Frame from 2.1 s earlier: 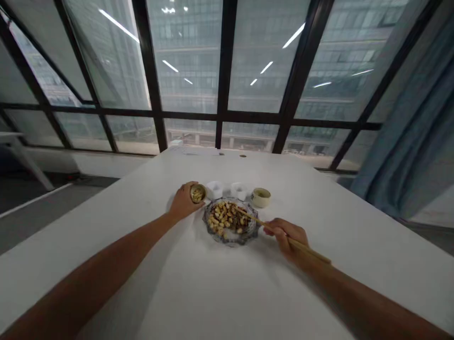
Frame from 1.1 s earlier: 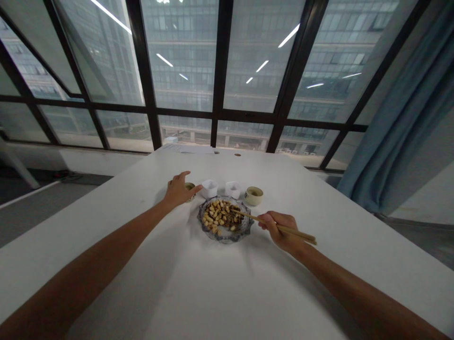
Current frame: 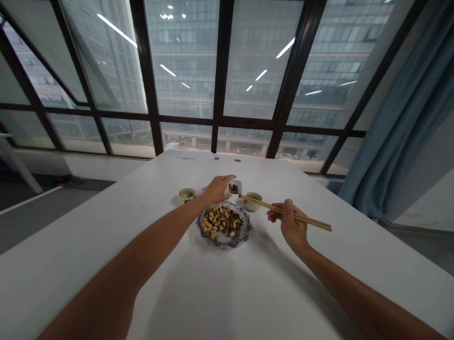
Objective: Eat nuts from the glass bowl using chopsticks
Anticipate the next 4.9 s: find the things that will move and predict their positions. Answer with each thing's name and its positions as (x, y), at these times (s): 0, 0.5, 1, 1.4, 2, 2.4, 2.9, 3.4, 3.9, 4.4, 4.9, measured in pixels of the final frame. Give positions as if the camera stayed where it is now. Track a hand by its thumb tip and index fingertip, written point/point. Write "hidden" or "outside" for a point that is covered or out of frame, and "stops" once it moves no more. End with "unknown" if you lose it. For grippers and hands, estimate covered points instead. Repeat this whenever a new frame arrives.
pair of wooden chopsticks: (284, 212) (279, 199) (265, 219) (272, 223) (272, 211) (270, 212) (270, 209) (270, 234) (276, 200) (268, 199) (261, 220)
left hand: (229, 195)/(235, 178) (232, 200)/(232, 185) (208, 190)/(207, 183) (193, 198)/(183, 186) (194, 199)/(185, 187) stops
right hand: (287, 198)/(273, 206) (276, 186)/(265, 197) (251, 210)/(252, 225) (259, 212)/(257, 226) (273, 197)/(264, 210) (274, 198)/(264, 209) (272, 198)/(262, 207) (257, 230)/(250, 227) (271, 189)/(264, 195) (262, 186)/(256, 200) (244, 211)/(249, 226)

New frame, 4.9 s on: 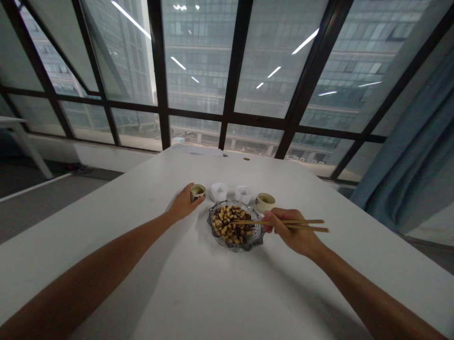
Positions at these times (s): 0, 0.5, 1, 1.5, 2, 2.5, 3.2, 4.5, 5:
pair of wooden chopsticks: (279, 224) (274, 221) (273, 226) (273, 224) (270, 226) (275, 216) (276, 218) (278, 209) (274, 217)
left hand: (203, 198)/(196, 184) (203, 197)/(195, 184) (203, 197)/(194, 184) (203, 198)/(196, 184) (203, 197)/(195, 184) (203, 197)/(194, 184) (203, 198)/(194, 184) (208, 194)/(200, 179) (221, 197)/(229, 178)
right hand: (261, 213)/(264, 229) (259, 212)/(261, 227) (256, 216)/(259, 232) (258, 217)/(260, 227) (256, 219)/(256, 228) (276, 201)/(269, 213) (281, 205)/(272, 216) (276, 199)/(265, 206) (265, 211)/(258, 213)

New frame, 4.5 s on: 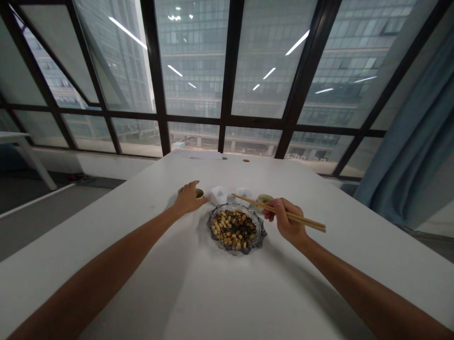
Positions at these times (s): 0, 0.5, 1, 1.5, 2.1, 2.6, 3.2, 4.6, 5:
pair of wooden chopsticks: (278, 211) (274, 219) (278, 206) (326, 215) (334, 228) (332, 220) (274, 217) (278, 220) (278, 221)
green ceramic cup with black lettering: (265, 201) (265, 201) (265, 201) (265, 201) (273, 210) (272, 205) (267, 203) stops
left hand: (208, 198)/(200, 183) (222, 200)/(229, 182) (221, 197)/(217, 181) (265, 210)/(264, 189) (266, 218)/(272, 202) (267, 214)/(271, 195) (223, 189)/(224, 184) (206, 199)/(196, 186) (206, 199)/(196, 186)
right hand: (275, 200)/(265, 208) (265, 213)/(258, 216) (271, 197)/(264, 204) (322, 200)/(309, 209) (324, 215)/(310, 226) (320, 203)/(308, 218) (259, 207)/(263, 226) (263, 208)/(267, 226) (261, 212)/(266, 226)

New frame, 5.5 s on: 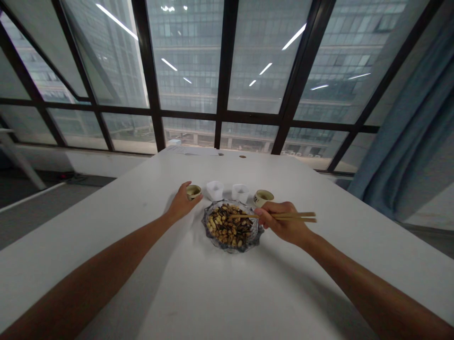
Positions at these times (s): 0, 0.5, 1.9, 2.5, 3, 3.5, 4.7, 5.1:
pair of wooden chopsticks: (272, 216) (277, 201) (271, 213) (273, 212) (275, 216) (263, 206) (267, 211) (260, 214)
left hand: (201, 196)/(191, 183) (201, 197)/(191, 183) (201, 197)/(190, 185) (217, 193)/(211, 177) (210, 194)/(223, 180) (213, 197)/(221, 181) (204, 193)/(199, 181) (201, 194)/(191, 183)
right hand: (254, 210)/(261, 225) (277, 186)/(272, 199) (274, 199)/(270, 211) (277, 197)/(271, 209) (274, 204)/(264, 215) (254, 196)/(251, 207) (254, 199)/(257, 216) (247, 207)/(253, 219)

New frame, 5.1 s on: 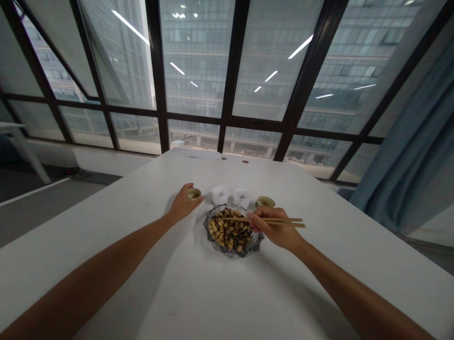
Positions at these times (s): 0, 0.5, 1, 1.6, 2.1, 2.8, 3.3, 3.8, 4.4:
pair of wooden chopsticks: (261, 220) (270, 218) (266, 219) (267, 224) (274, 205) (280, 212) (282, 201) (282, 205) (283, 206)
left hand: (203, 197)/(194, 185) (202, 197)/(193, 186) (202, 197)/(193, 186) (202, 197)/(194, 186) (202, 198)/(193, 186) (204, 205)/(199, 186) (203, 199)/(193, 185) (207, 197)/(198, 182) (223, 202)/(228, 182)
right hand: (248, 213)/(254, 225) (251, 210)/(258, 225) (249, 211)/(254, 224) (248, 218)/(252, 229) (270, 192)/(265, 204) (266, 202)/(265, 215) (280, 187)/(275, 199) (272, 194)/(270, 208) (273, 194)/(268, 206)

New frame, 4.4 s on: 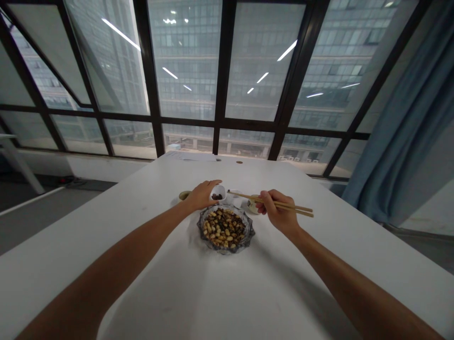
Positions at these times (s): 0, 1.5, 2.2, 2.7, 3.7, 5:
pair of wooden chopsticks: (271, 202) (258, 218) (264, 216) (269, 204) (270, 208) (304, 193)
green ceramic cup with black lettering: (254, 205) (254, 205) (254, 205) (254, 205) (254, 205) (263, 207)
left hand: (217, 202)/(222, 183) (196, 199)/(186, 186) (197, 199)/(186, 187) (197, 199)/(187, 187) (199, 207)/(194, 191) (255, 218)/(256, 199)
right hand: (261, 191)/(258, 203) (245, 208)/(248, 224) (249, 207)/(251, 221) (267, 190)/(264, 203) (264, 194)/(260, 207) (297, 177)/(293, 193)

